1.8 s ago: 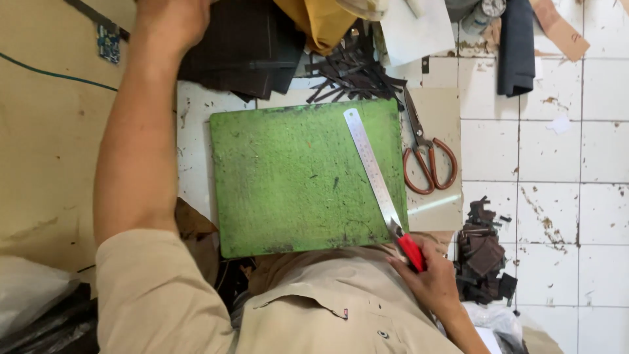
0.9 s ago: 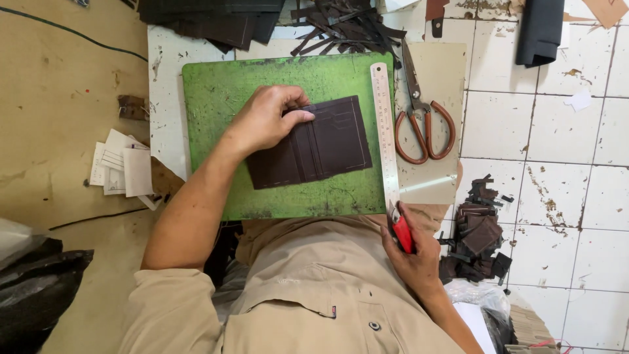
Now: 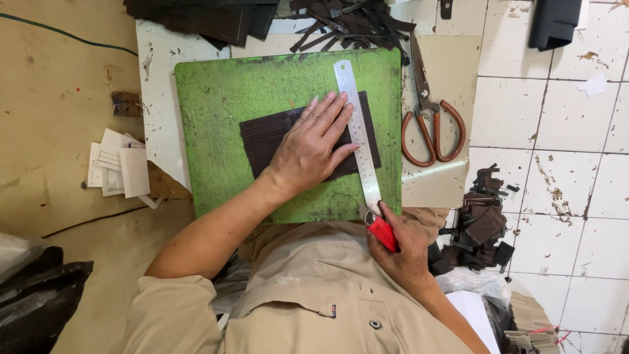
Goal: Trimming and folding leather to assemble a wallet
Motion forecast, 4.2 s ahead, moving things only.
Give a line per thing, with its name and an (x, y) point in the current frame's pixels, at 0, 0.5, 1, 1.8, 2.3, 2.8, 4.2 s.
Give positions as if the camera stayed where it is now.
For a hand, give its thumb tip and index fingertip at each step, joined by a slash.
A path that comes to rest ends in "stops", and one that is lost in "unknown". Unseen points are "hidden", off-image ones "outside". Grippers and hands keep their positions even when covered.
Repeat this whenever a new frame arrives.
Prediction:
red utility knife: (381, 232) (382, 233) (380, 231) (393, 159) (369, 126) (375, 164) (383, 194)
left hand: (361, 146)/(353, 106) (359, 144)/(352, 105) (368, 165)/(354, 102) (365, 166)/(352, 108) stops
right hand: (370, 231)/(381, 203) (370, 232)/(381, 203) (369, 231)/(378, 203) (383, 180)/(401, 141) (367, 151)/(373, 112) (376, 198)/(380, 157) (384, 229)/(387, 188)

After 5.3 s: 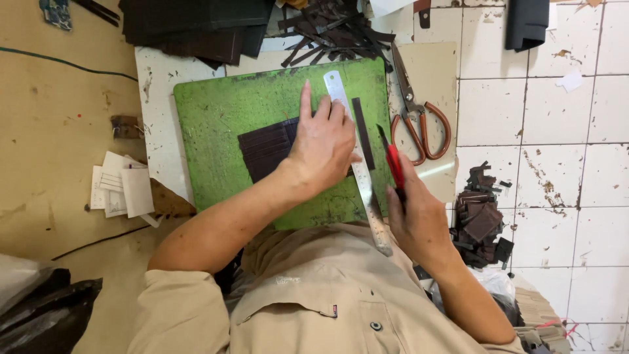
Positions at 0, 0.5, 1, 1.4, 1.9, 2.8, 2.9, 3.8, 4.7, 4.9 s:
dark brown leather wallet panel: (302, 146) (302, 157) (305, 150) (304, 135) (304, 127) (303, 119) (303, 118) (304, 120) (308, 128) (321, 146)
steel ruler: (359, 163) (364, 166) (385, 142) (386, 134) stops
red utility knife: (394, 164) (393, 232) (413, 219) (423, 203) (351, 189) (349, 184) (348, 184) (357, 181) (411, 179) (414, 168)
long dark leather strip: (364, 134) (371, 85) hidden hidden hidden hidden hidden hidden hidden hidden
left hand: (359, 156)/(345, 112) (359, 69)/(351, 65) (311, 143)/(288, 105) (302, 116)/(292, 115) (326, 118)/(293, 95) (323, 114)/(291, 91) (322, 114)/(291, 91) (322, 114)/(292, 93) (314, 123)/(296, 117) (305, 142)/(308, 138)
right hand: (385, 189)/(389, 154) (379, 232)/(392, 223) (395, 219)/(410, 211) (406, 213)/(415, 195) (357, 217)/(352, 180) (356, 223)/(348, 177) (358, 224)/(349, 178) (363, 214)/(359, 175) (382, 196)/(396, 178) (373, 182)/(400, 168)

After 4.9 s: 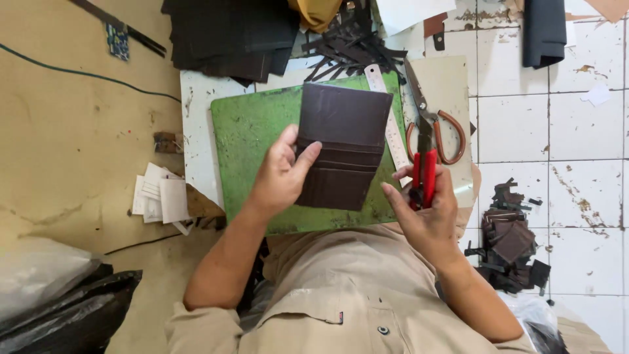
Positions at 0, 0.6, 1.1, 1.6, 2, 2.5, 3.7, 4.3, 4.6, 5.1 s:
dark brown leather wallet panel: (341, 147) (350, 164) (348, 164) (326, 163) (332, 161) (332, 158) stops
steel ruler: (396, 148) (396, 148) (396, 148) (396, 148) (396, 148) (396, 148) (361, 157) stops
red utility knife: (425, 171) (428, 153) (422, 144) (375, 122) (371, 117) (385, 125) (387, 231) stops
left hand: (326, 145)/(329, 141) (334, 179)/(334, 164) (330, 176)/(331, 158) (313, 165)/(280, 136) (347, 166)/(345, 141) (352, 165)/(348, 136) (361, 171)/(342, 117) stops
right hand: (387, 184)/(412, 171) (388, 167)/(418, 152) (382, 173)/(402, 153) (353, 153)/(364, 132) (358, 148)/(367, 125) (372, 147)/(384, 130) (384, 233)/(385, 207) stops

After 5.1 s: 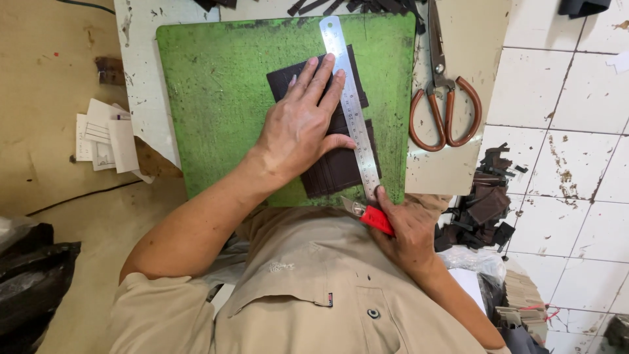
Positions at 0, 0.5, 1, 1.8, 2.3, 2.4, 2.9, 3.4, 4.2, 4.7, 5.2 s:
red utility knife: (375, 218) (375, 217) (374, 216) (408, 188) (359, 92) (355, 88) (357, 115) (371, 142) (352, 83) (365, 144) (386, 121)
left hand: (352, 144)/(339, 72) (350, 144)/(340, 73) (353, 144)/(340, 70) (360, 145)/(337, 77) (353, 138)/(339, 82) (347, 129)/(339, 81) (347, 132)/(338, 80) (356, 144)/(338, 76) (352, 140)/(337, 80) (354, 139)/(336, 75) (356, 148)/(337, 79)
right hand: (373, 220)/(381, 188) (372, 218)/(382, 186) (372, 219)/(382, 187) (389, 195)/(402, 164) (360, 124)/(367, 73) (358, 123)/(363, 70) (358, 151)/(357, 103) (376, 181)/(375, 136) (357, 118)/(352, 64) (369, 181)/(368, 135) (387, 152)/(394, 101)

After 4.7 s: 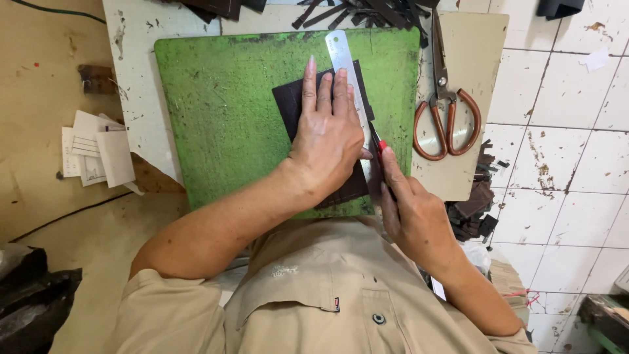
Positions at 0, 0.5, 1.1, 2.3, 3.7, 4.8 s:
red utility knife: (382, 152) (407, 131) (371, 106) (388, 167) (387, 165) (431, 211)
left hand: (365, 144)/(348, 83) (367, 153)/(349, 86) (359, 139)/(350, 88) (370, 167)/(348, 81) stops
right hand: (386, 188)/(387, 145) (407, 161)/(416, 112) (375, 147)/(373, 98) (388, 197)/(394, 158) (390, 199)/(394, 156) (409, 231)/(441, 201)

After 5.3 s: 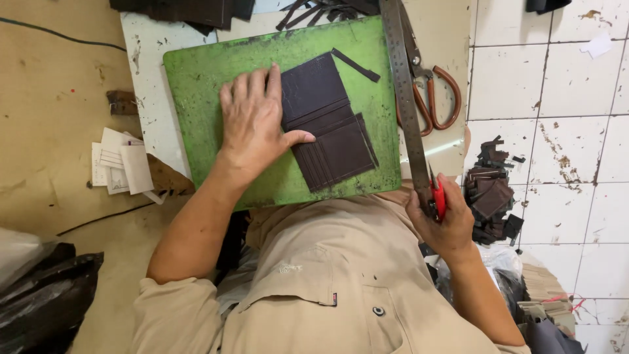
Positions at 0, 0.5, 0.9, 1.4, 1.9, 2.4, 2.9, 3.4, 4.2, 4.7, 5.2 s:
dark brown leather wallet panel: (323, 122) (285, 132) (210, 128) (273, 141) (240, 110) (243, 111) (247, 106) (278, 91) (284, 90) stops
steel ruler: (408, 106) (395, 98) (312, 70) (294, 52) stops
red utility knife: (438, 198) (502, 198) (331, 145) (330, 174) stops
scissors with brown handles: (422, 74) (422, 74) (422, 74) (422, 74) (422, 74) (422, 74) (411, 75) (419, 131) (373, 171) (378, 171) (376, 181)
short dark leather strip: (356, 65) (356, 65) (356, 65) (356, 65) (356, 65) (346, 56) (363, 28) hidden hidden hidden hidden
tapered dark leather strip: (368, 140) (368, 140) (368, 140) (363, 126) (359, 115) (359, 78) hidden hidden hidden hidden hidden
left hand: (314, 138)/(272, 64) (245, 124)/(237, 114) (180, 129)/(167, 115) (232, 129)/(217, 80) (235, 114)/(202, 80) (253, 126)/(200, 77) (254, 121)/(193, 63) (280, 108)/(212, 37) (288, 117)/(219, 36) (288, 120)/(221, 38) (288, 123)/(220, 41)
right hand: (416, 193)/(444, 175) (442, 193)/(499, 170) (328, 166)/(338, 133) (310, 138)/(313, 132) (352, 140)/(359, 124) (366, 87)/(362, 72) (399, 81)/(420, 43) (405, 150)/(408, 122) (362, 193)/(361, 172) (367, 188)/(362, 171) (366, 198)/(360, 174)

